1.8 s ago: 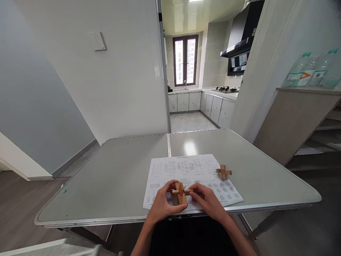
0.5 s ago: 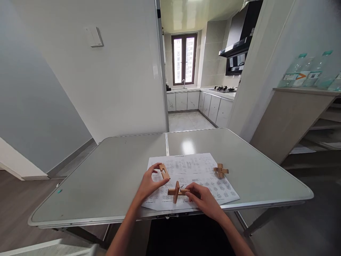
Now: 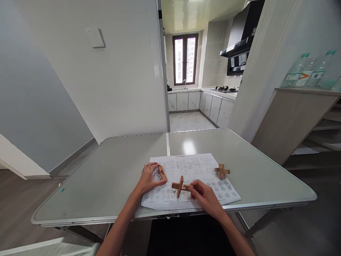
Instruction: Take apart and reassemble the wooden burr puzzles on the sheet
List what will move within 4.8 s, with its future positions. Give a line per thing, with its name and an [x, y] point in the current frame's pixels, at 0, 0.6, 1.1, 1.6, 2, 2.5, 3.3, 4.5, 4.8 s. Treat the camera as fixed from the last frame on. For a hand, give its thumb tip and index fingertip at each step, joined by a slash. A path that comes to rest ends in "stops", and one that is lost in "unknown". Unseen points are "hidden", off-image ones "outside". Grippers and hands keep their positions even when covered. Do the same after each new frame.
slotted wooden puzzle piece: [180, 186] [181, 184] [182, 184] [180, 185] [176, 184] [175, 182] [175, 182] [175, 183] [171, 180]
notched flat wooden puzzle piece: [182, 187] [183, 184] [184, 184] [183, 185] [184, 185] [184, 184] [184, 183] stops
left hand: [165, 181]/[161, 166] [173, 190]/[172, 165] [184, 199]/[188, 171] [182, 197]/[184, 172] [176, 196]/[178, 171] [176, 194]/[178, 169] [176, 193]/[179, 170] [176, 195]/[178, 173] [175, 192]/[173, 171]
right hand: [190, 187]/[190, 190] [191, 186]/[192, 188] [191, 185]/[191, 187] [192, 185]/[192, 188] [192, 184]/[192, 188] [192, 184]/[193, 187] [193, 182]/[190, 181] [193, 181]/[191, 181] [195, 180]/[193, 180]

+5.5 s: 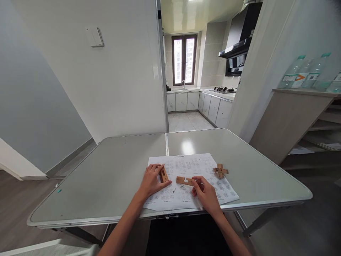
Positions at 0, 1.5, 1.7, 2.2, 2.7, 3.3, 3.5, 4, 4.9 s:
slotted wooden puzzle piece: [165, 175] [162, 175] [160, 172] [159, 173] [156, 172] [153, 169] stops
notched flat wooden puzzle piece: [185, 181] [168, 175] [163, 171] [163, 171] [161, 170] [160, 168] stops
light wooden block burr puzzle: [221, 171] [221, 171] [221, 171] [221, 171] [219, 170] [195, 169] [188, 174] [180, 185] [178, 187]
left hand: [170, 182]/[166, 165] [170, 179]/[169, 168] [165, 173]/[165, 166] [165, 174]/[166, 169] [165, 174]/[166, 170] [166, 175]/[169, 172] [169, 177]/[172, 174] [180, 198]/[180, 172] [181, 200]/[180, 181]
right hand: [193, 180]/[192, 181] [185, 192]/[182, 193] [188, 188]/[186, 184] [203, 176]/[218, 166] [208, 175]/[217, 165] [195, 181]/[193, 174] [191, 183]/[191, 181] [184, 191]/[186, 192] [183, 191]/[183, 190]

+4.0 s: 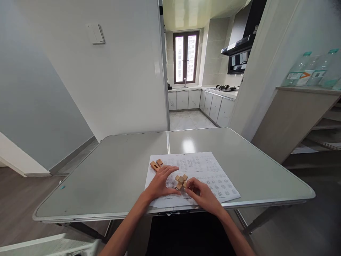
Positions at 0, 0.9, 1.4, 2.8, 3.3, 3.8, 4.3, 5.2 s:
left hand: [181, 195]/[181, 170] [182, 198]/[181, 178] [179, 187]/[177, 171] [184, 192]/[184, 176] [182, 190]/[182, 174] [181, 187]/[183, 177] [184, 189]/[185, 178] [181, 186]/[181, 172]
right hand: [186, 189]/[187, 190] [184, 189]/[184, 187] [186, 187]/[185, 180] [185, 186]/[186, 187] [184, 188]/[185, 185] [183, 190]/[186, 175] stops

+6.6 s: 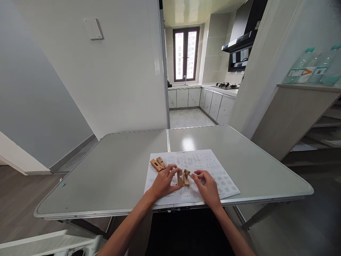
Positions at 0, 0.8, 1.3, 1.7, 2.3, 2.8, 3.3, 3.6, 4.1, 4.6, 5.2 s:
light wooden block burr puzzle: [184, 178] [178, 178] [176, 177] [168, 168] [172, 172] [167, 166] stops
left hand: [181, 184]/[181, 171] [185, 189]/[182, 170] [183, 183]/[179, 170] [175, 171]/[169, 161] [179, 177]/[176, 165] [172, 168]/[166, 158] [153, 158]/[149, 156] [147, 158]/[142, 154] [148, 157]/[144, 153] stops
right hand: [194, 174]/[198, 182] [187, 184]/[185, 182] stops

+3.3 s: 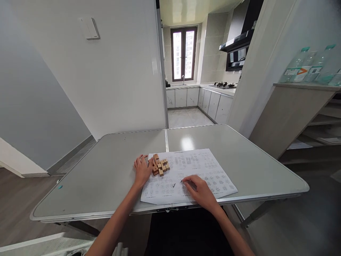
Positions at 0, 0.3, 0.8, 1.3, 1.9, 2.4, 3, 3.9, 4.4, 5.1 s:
slotted wooden puzzle piece: [154, 167] [154, 167] [154, 167] [154, 167] [154, 167] [154, 167] [152, 170] [150, 168] [149, 168] [149, 161]
left hand: [151, 159]/[147, 156] [145, 158]/[141, 154] [146, 158]/[142, 154] [146, 158]/[142, 154] [145, 159]/[143, 155] [146, 159]/[151, 157] [153, 162]/[157, 160] [157, 171]/[157, 158] [157, 174]/[154, 154] [157, 166]/[151, 151]

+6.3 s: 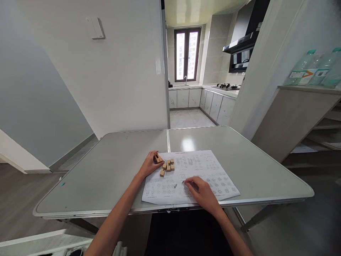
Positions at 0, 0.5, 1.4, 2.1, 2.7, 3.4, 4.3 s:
slotted wooden puzzle piece: [158, 159] [168, 156] [185, 171] [179, 171] [182, 171] [183, 172] [187, 175]
notched flat wooden puzzle piece: [159, 160] [167, 159] [183, 173] [177, 172] [179, 173] [182, 174] [191, 174]
left hand: [163, 162]/[160, 152] [173, 162]/[169, 148] [191, 178]/[189, 162] [184, 181]/[181, 162] [186, 183]/[183, 162] [187, 185]/[184, 162] [192, 188]/[189, 163]
right hand: [188, 183]/[185, 184] [188, 183]/[185, 184] [188, 183]/[187, 186] [188, 183]/[187, 187] [192, 177]/[191, 178] [191, 178]/[190, 180] [192, 177]/[189, 175]

